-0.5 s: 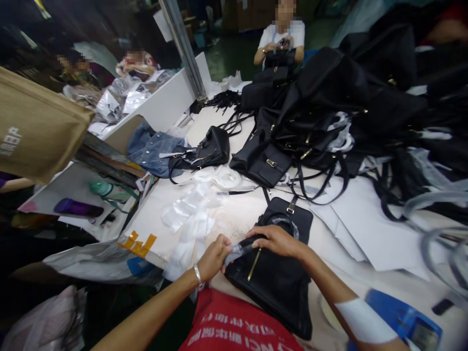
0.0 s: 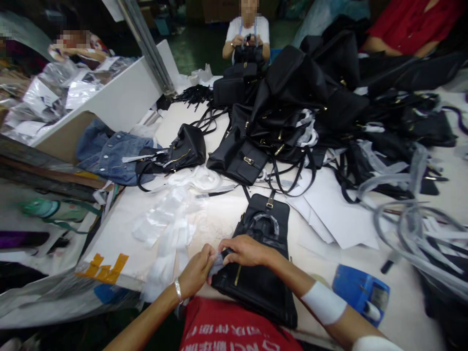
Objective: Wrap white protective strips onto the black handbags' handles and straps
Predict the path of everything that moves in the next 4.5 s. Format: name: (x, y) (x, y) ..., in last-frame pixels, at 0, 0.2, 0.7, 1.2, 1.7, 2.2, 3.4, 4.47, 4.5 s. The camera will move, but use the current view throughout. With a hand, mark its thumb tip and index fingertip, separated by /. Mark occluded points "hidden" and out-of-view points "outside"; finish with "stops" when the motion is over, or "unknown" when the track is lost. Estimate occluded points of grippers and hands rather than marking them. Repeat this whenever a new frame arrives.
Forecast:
black handbag with gold zipper: (260, 258) (261, 256) (267, 255) (270, 253) (268, 251) (271, 252) (271, 249) (270, 259) (270, 259)
translucent white protective strip: (217, 262) (215, 266) (224, 266) (231, 267) (224, 251) (230, 253) (232, 250) (224, 266) (224, 266)
left hand: (216, 255)/(215, 261) (213, 262)/(211, 268) (221, 261)/(219, 267) (228, 262)/(228, 266) (222, 244)/(219, 252) (227, 248)/(226, 253) (229, 246)/(227, 251) (219, 277)/(223, 274) (220, 279)/(223, 275)
right hand: (227, 263)/(221, 252) (231, 257)/(230, 252) (243, 252)/(240, 248) (250, 246)/(244, 251) (250, 240)/(249, 245) (241, 254)/(241, 257) (242, 248)/(240, 253) (226, 256)/(225, 261) (226, 255)/(225, 261)

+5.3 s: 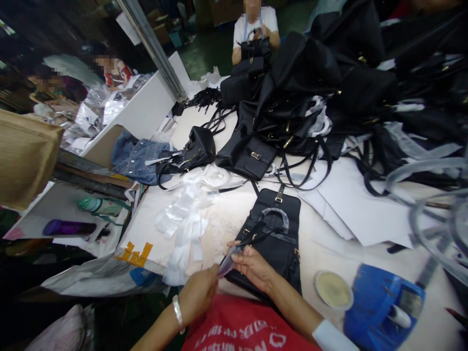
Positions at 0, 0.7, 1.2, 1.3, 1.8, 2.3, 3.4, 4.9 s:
translucent white protective strip: (227, 261) (225, 269) (231, 257) (231, 256) (236, 255) (235, 254) (254, 230) (260, 223)
left hand: (220, 283)/(224, 281) (223, 284)/(228, 277) (225, 266)/(227, 276) (227, 264)/(231, 269) (231, 253)/(230, 257) (229, 248)/(229, 255) (251, 225)/(250, 229) (255, 220)/(256, 222)
right hand: (236, 258)/(233, 247) (233, 269)/(229, 259) (246, 246)/(241, 245) (245, 244)/(241, 245) (244, 246)/(240, 246) (253, 235)/(250, 235) (267, 221)/(265, 220) (275, 222)/(273, 216)

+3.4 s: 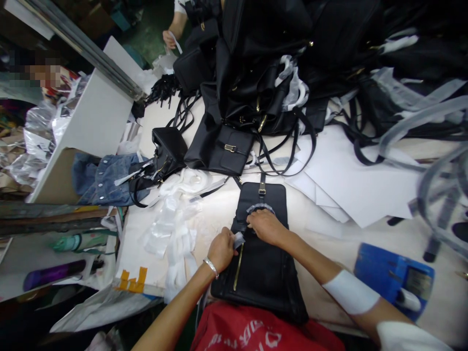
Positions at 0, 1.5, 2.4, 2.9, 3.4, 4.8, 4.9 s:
translucent white protective strip: (238, 239) (245, 227) (248, 225) (248, 229) (244, 229) (249, 225) (250, 225)
left hand: (234, 236)/(234, 239) (239, 226)/(240, 227) (243, 225)/(245, 228) (241, 226)/(242, 229) (243, 224)/(242, 229) (248, 225)/(250, 228) (250, 225)/(251, 227)
right hand: (251, 225)/(250, 224) (259, 226)/(256, 219) (269, 215)/(264, 204) (262, 224)/(259, 226) (262, 221)/(258, 222) (265, 219)/(263, 214) (266, 220)/(263, 219)

